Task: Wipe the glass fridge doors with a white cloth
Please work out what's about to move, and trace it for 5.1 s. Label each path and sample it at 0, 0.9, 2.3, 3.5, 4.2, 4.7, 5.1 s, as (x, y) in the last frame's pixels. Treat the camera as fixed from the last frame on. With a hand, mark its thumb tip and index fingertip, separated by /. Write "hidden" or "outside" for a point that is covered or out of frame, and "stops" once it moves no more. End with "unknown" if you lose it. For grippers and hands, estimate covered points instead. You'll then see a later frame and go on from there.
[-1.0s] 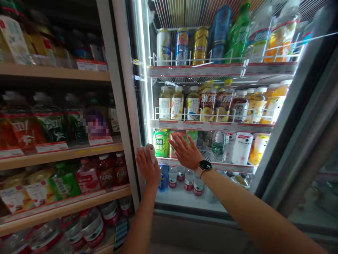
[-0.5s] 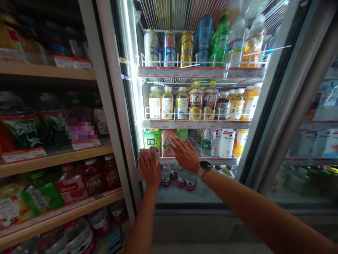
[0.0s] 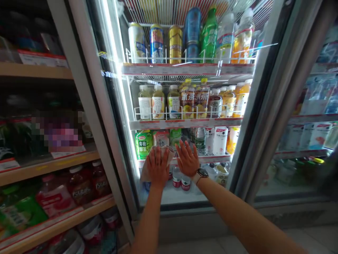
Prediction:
white cloth: (155, 162) (155, 159) (132, 163) (176, 164) (152, 158) (146, 157) (153, 155)
left hand: (166, 161)/(163, 150) (161, 162)/(152, 152) (140, 165)/(124, 160) (177, 169)/(175, 159) (159, 164)/(149, 154) (150, 163)/(143, 153) (158, 160)/(148, 151)

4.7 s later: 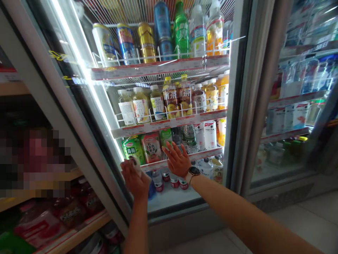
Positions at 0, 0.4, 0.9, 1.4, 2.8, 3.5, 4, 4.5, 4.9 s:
white cloth: (134, 165) (141, 162) (129, 164) (154, 157) (134, 171) (167, 163) (114, 172) (164, 157) (123, 166)
left hand: (140, 171)/(131, 161) (148, 166)/(134, 159) (137, 168)/(125, 158) (159, 161)/(149, 151) (141, 174)/(130, 165) (170, 169)/(164, 159) (125, 174)/(108, 168) (167, 163)/(161, 153) (132, 169)/(118, 160)

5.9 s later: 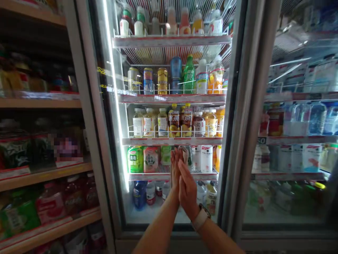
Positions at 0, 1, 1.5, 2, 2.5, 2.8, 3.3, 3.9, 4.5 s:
white cloth: (181, 155) (179, 181) (186, 134) (174, 173) (181, 132) (175, 171) (198, 116) (194, 151) (196, 108)
right hand: (183, 177)/(180, 162) (186, 185)/(173, 183) (182, 133)/(176, 127) (183, 178)/(171, 178) (184, 134)/(172, 126) (182, 177)/(171, 175) (201, 122)/(189, 117) (200, 151)/(189, 149) (203, 109)/(193, 107)

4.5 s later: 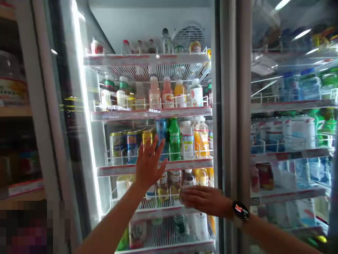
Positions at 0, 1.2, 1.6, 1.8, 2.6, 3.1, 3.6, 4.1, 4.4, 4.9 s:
white cloth: (186, 197) (183, 83) (173, 148) (165, 128) (154, 132) (155, 172) (157, 120) (153, 172) (149, 125) (152, 169)
left hand: (165, 158)/(163, 141) (164, 147)/(162, 129) (151, 144)/(145, 125) (143, 141)/(134, 123) (145, 159)/(138, 142) (146, 161)/(140, 144) (145, 160)/(138, 143) (145, 160)/(138, 143) (145, 160)/(138, 142) (143, 159)/(137, 141)
right hand: (194, 198)/(182, 197) (187, 98)/(175, 78) (183, 155)/(168, 152) (172, 138)/(157, 130) (162, 142)/(145, 135) (166, 180)/(147, 175) (160, 130)/(145, 117) (164, 179)/(146, 176) (155, 136)/(139, 125) (163, 176)/(145, 173)

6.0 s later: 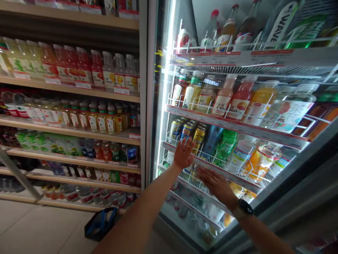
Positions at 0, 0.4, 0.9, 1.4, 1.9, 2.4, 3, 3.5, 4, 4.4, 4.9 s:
white cloth: (201, 173) (198, 125) (175, 159) (175, 118) (181, 164) (268, 141) (293, 147) (267, 182) outside outside outside
left hand: (193, 155)/(194, 142) (184, 149)/(179, 136) (171, 143)/(168, 131) (171, 143)/(167, 132) (171, 143)/(168, 131) (234, 155)/(232, 138) (243, 156)/(243, 139) (243, 155)/(239, 138) outside (323, 185)/(319, 167) (314, 187)/(323, 172)
right hand: (207, 180)/(196, 175) (200, 137)/(191, 125) (180, 165)/(171, 161) (179, 130)/(169, 120) (189, 171)/(178, 166) (264, 151)/(255, 135) (283, 161)/(282, 142) (273, 199)/(278, 188) outside outside outside

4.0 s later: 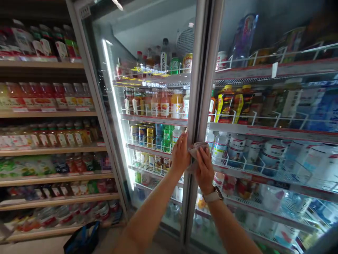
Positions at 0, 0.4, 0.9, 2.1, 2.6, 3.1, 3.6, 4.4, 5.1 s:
white cloth: (196, 152) (195, 144) (195, 146) outside (90, 220) (75, 183) (83, 149) (88, 147) (89, 144)
glass fridge door: (148, 133) (149, 133) (150, 134) (57, 160) outside outside outside outside (0, 133)
left hand: (189, 147)/(186, 133) (188, 145)/(187, 137) (187, 148)/(189, 139) (54, 248)/outside unknown
right hand: (201, 163)/(197, 153) (194, 158)/(195, 148) (199, 157)/(197, 146) (108, 232)/(95, 217) (95, 217)/(89, 205) (86, 184)/(77, 176) (83, 158)/(79, 150) (87, 154)/(88, 144) (85, 152)/(87, 142)

